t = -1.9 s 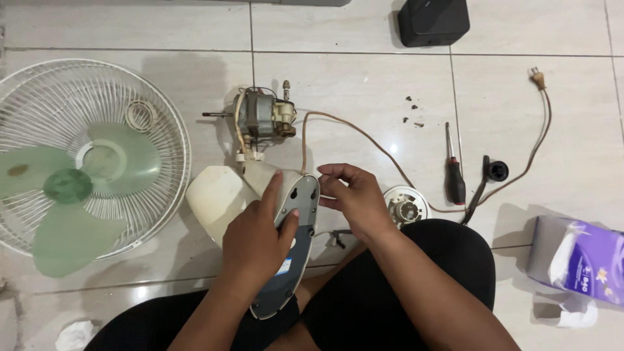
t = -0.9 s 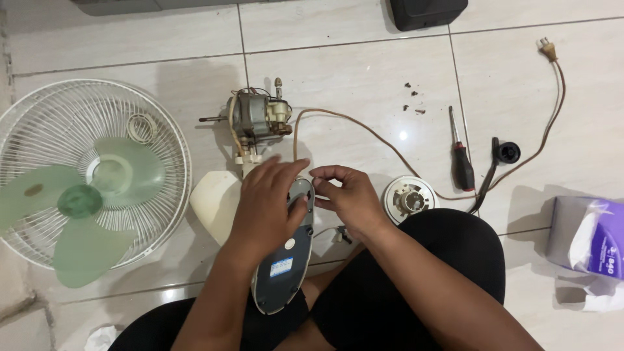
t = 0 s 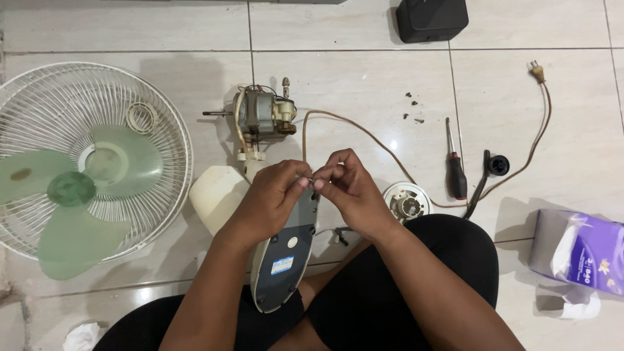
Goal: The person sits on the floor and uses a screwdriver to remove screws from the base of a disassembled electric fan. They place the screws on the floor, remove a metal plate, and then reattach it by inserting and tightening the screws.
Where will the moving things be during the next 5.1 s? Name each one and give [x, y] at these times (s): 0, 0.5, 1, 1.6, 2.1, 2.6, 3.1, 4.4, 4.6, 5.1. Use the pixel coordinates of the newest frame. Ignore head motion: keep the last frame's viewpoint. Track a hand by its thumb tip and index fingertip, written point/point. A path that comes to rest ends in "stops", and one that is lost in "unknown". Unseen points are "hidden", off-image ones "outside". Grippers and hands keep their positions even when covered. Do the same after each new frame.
black and red screwdriver: [455, 169] [455, 169] [461, 153] [392, 225] [391, 223] stops
left hand: [305, 179]/[309, 174] [306, 179]/[309, 176] [302, 176]/[305, 174] [304, 175]/[307, 174] [306, 173]/[308, 173] [305, 174]/[307, 174] [305, 173]/[307, 173] [326, 213]/[317, 167] [326, 208]/[321, 173] [314, 192]/[315, 175]
right hand: [314, 181]/[323, 167] [450, 160]/[477, 145] [480, 183]/[474, 159] [403, 243]/[408, 219] [402, 242]/[407, 217] [401, 241]/[408, 218] [399, 242]/[406, 217] [406, 244]/[407, 219] stops

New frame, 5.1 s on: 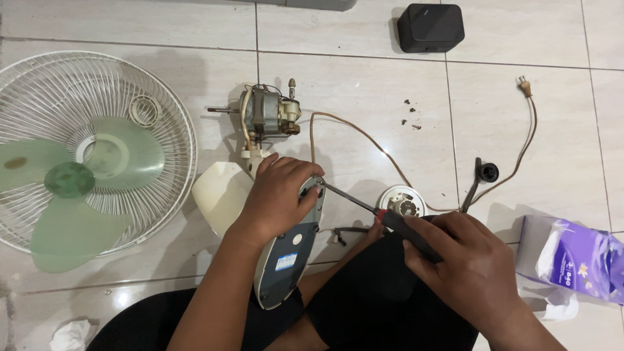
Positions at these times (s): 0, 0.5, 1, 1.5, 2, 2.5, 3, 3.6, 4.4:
black and red screwdriver: [392, 218] [391, 219] [386, 215] [386, 212] [385, 214] [382, 219] [386, 212] [384, 215] [378, 218]
right hand: [408, 242]/[410, 217] [405, 244]/[408, 217] [408, 250]/[418, 213] [413, 245]/[428, 206] [411, 244]/[425, 211] [406, 259]/[423, 228] [425, 241]/[434, 206] [413, 255]/[428, 222] [402, 248]/[411, 219]

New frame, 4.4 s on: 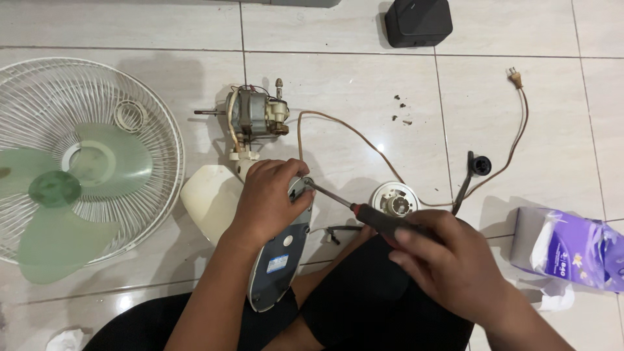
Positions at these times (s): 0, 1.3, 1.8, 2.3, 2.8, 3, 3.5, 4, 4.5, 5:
black and red screwdriver: [371, 215] [372, 206] [368, 208] [367, 211] [368, 217] [368, 215] [442, 191] [454, 199] [458, 203] [458, 203]
fan base with metal plate and motor: [283, 235] [283, 234] [282, 233] [281, 233] [280, 233] [280, 233] [280, 233] [282, 235] [298, 226] [297, 221]
left hand: [311, 193]/[304, 175] [311, 192]/[304, 173] [311, 190]/[303, 170] [311, 190]/[302, 171] [309, 190]/[302, 171] [309, 191]/[302, 171] [309, 191]/[298, 172] [313, 196]/[303, 169] [344, 205]/[334, 178] [376, 183]/[355, 154]
right hand: [395, 245]/[403, 216] [403, 235]/[402, 208] [396, 246]/[393, 220] [386, 249]/[387, 220] [379, 253]/[381, 221] [374, 239]/[380, 213] [459, 209]/[466, 189] [452, 209]/[459, 214] [463, 198]/[477, 190] [440, 212]/[421, 188]

